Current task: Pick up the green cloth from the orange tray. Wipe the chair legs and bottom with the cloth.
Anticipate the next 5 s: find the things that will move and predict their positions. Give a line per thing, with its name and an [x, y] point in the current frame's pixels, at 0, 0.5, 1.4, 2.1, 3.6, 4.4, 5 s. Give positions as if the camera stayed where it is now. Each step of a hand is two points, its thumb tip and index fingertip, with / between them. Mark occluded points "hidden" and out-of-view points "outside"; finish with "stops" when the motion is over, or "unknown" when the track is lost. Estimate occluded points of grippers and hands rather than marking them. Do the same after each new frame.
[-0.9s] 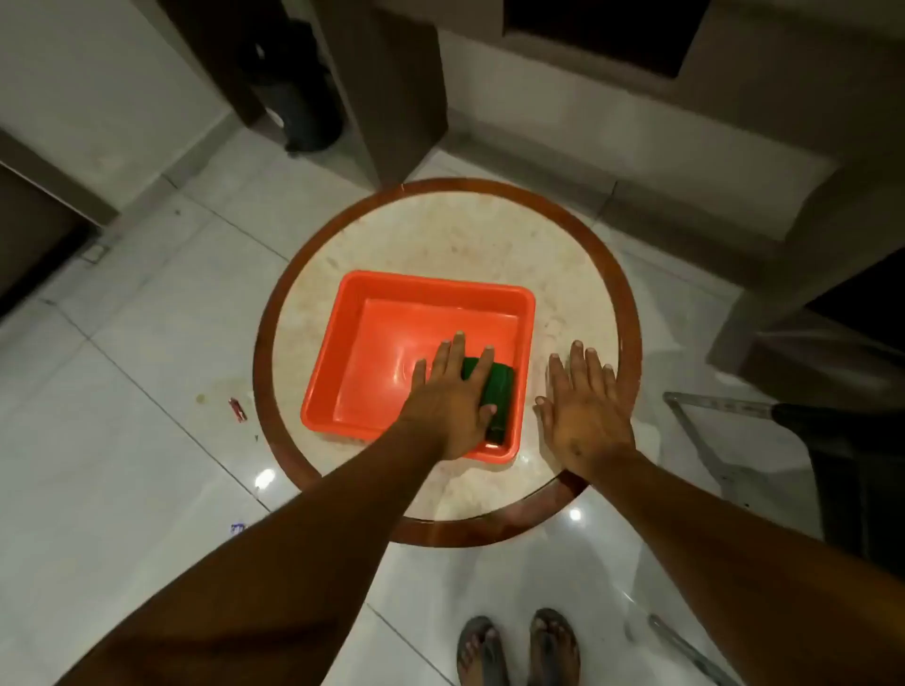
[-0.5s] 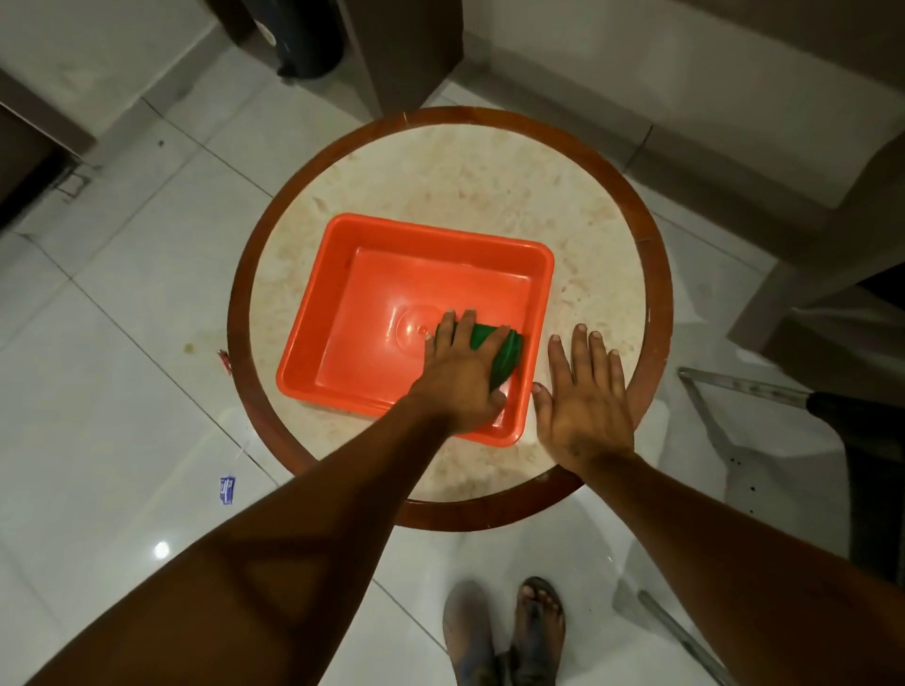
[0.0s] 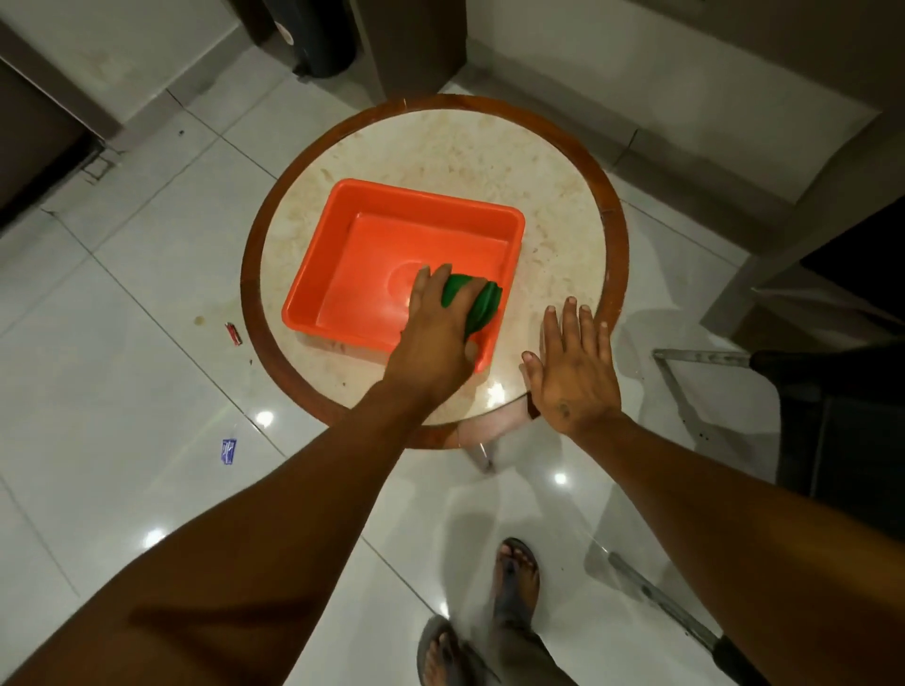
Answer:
green cloth: [472, 301] [640, 574] [650, 592] [655, 597] [662, 586] [677, 557] [696, 354]
left hand: [468, 340]/[476, 277] [637, 618]/[637, 536] [629, 567]/[650, 573] [657, 590]/[661, 592] [666, 579]/[669, 580] [683, 546]/[676, 537] [691, 346]/[689, 344]
right hand: [530, 351]/[557, 312] [724, 568]/[752, 505] [777, 645]/[805, 591] [768, 639]/[799, 584] [771, 635]/[810, 581] [779, 522]/[814, 458] [787, 452]/[835, 395]

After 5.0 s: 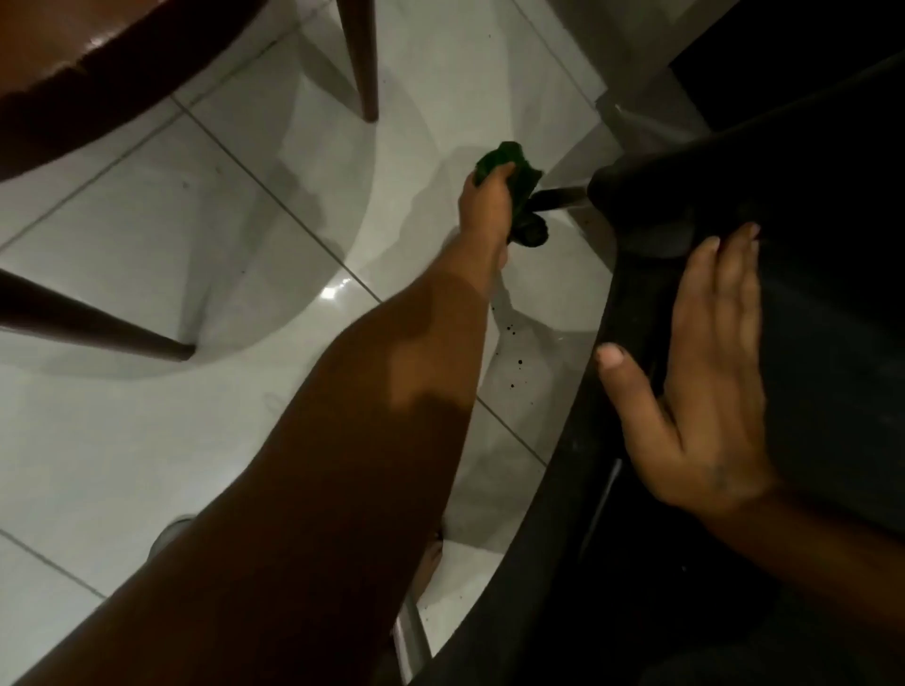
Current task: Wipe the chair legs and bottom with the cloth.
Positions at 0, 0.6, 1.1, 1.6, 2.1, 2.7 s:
green cloth: [516, 188] [560, 191] [574, 191] [518, 195] [533, 191] [566, 178]
left hand: [511, 172]/[512, 175] [565, 164]/[554, 185] [579, 153]/[582, 176] [521, 171]/[530, 193] [534, 166]/[535, 184] [584, 143]/[566, 169]
right hand: [611, 339]/[712, 239] [606, 341]/[713, 234] [608, 348]/[708, 241] [603, 356]/[702, 240] [603, 351]/[701, 246] [595, 343]/[696, 237]

